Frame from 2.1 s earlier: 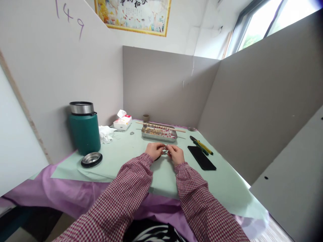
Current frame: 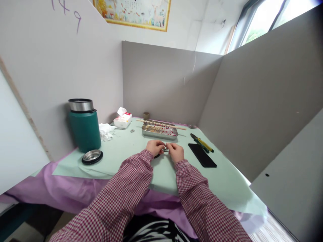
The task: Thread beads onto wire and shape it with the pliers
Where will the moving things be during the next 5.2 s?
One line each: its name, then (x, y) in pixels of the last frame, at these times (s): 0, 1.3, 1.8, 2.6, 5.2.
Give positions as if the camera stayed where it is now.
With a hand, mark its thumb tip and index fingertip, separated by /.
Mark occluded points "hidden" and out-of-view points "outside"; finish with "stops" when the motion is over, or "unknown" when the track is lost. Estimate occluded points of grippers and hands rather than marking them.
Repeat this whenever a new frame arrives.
thin wire with beads: (166, 145) (165, 143) (165, 145) (163, 137) hidden
left hand: (164, 147)/(166, 147) (165, 145)/(163, 146) (168, 147)/(165, 149) (164, 136)/(162, 138) unknown
right hand: (168, 143)/(166, 148) (168, 144)/(166, 142) (167, 144)/(167, 145) (164, 135)/(163, 137) (165, 134)/(164, 136)

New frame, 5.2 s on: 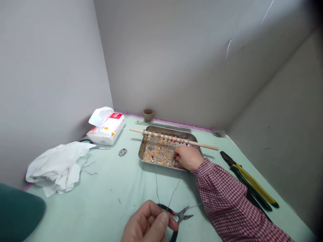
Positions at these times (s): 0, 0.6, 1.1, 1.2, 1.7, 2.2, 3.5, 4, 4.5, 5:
thin wire with beads: hidden (163, 202) (174, 213) (177, 220) (182, 212) (183, 210) (183, 217) (184, 221) (178, 214) (175, 209)
right hand: (178, 157)/(176, 158) (178, 154)/(177, 154) (181, 172)/(181, 175) (185, 175)/(183, 174) (196, 189)/(188, 181) (197, 191)/(191, 182) (198, 202)/(194, 187) (197, 215)/(190, 188) (185, 218)/(180, 203) (178, 212)/(176, 201)

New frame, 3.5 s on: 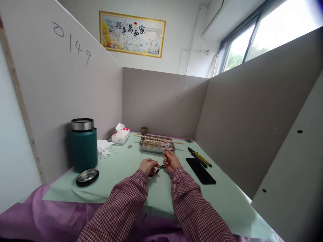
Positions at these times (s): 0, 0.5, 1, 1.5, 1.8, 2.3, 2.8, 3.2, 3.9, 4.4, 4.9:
left hand: (158, 162)/(155, 163) (159, 159)/(157, 163) (159, 157)/(158, 160) (159, 161)/(158, 159) (159, 161)/(158, 158) (157, 159)/(158, 160) (156, 158)/(156, 159) (157, 160)/(158, 161) (157, 162)/(158, 167) (157, 167)/(158, 167) (164, 166)/(162, 171)
right hand: (166, 152)/(166, 150) (165, 154)/(163, 149) (160, 156)/(159, 155) (158, 157)/(158, 158) (158, 157)/(159, 157) (158, 157)/(158, 157) (159, 157)/(159, 159) (159, 158)/(159, 159) (162, 158)/(162, 162) (160, 159)/(159, 162) (160, 159)/(157, 158)

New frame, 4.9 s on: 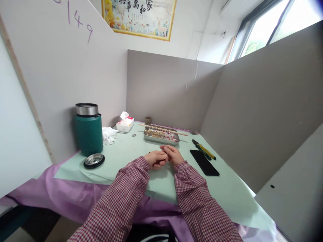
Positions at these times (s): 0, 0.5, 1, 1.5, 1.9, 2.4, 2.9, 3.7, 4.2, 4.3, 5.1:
thin wire with beads: (166, 153) (166, 151) (163, 146) (165, 148) (167, 155) (169, 154) (168, 153) (168, 153) (164, 147) (164, 148) (163, 151)
left hand: (168, 156)/(166, 160) (169, 154)/(167, 159) (161, 145)/(162, 150) (164, 149)/(164, 153) (168, 155)/(167, 159) (168, 156)/(168, 160) (167, 154)/(167, 157) (168, 160)/(167, 165) (165, 152)/(165, 157) (164, 151)/(165, 156) (164, 152)/(162, 159)
right hand: (165, 148)/(161, 148) (167, 146)/(166, 149) (166, 146)/(164, 146) (170, 144)/(166, 145) (174, 146)/(169, 149) (177, 146)/(174, 149) (177, 145)/(173, 146) (174, 146)/(172, 150) (170, 136)/(168, 133) (173, 138)/(170, 137) (166, 153)/(163, 152)

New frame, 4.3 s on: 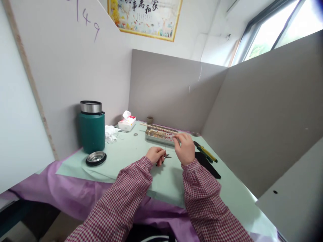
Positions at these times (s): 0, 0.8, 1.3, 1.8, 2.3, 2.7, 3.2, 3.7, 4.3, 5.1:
left hand: (166, 151)/(166, 156) (165, 153)/(163, 159) (163, 146)/(164, 151) (170, 155)/(167, 160) (165, 147)/(165, 148) (165, 145)/(162, 148) (165, 146)/(163, 148) (167, 148)/(168, 153) stops
right hand: (175, 138)/(172, 137) (167, 153)/(165, 153) (166, 153)/(164, 153) (169, 150)/(166, 150) (165, 152)/(162, 151) (166, 151)/(166, 150) (167, 150)/(166, 149) (169, 150)/(165, 148) stops

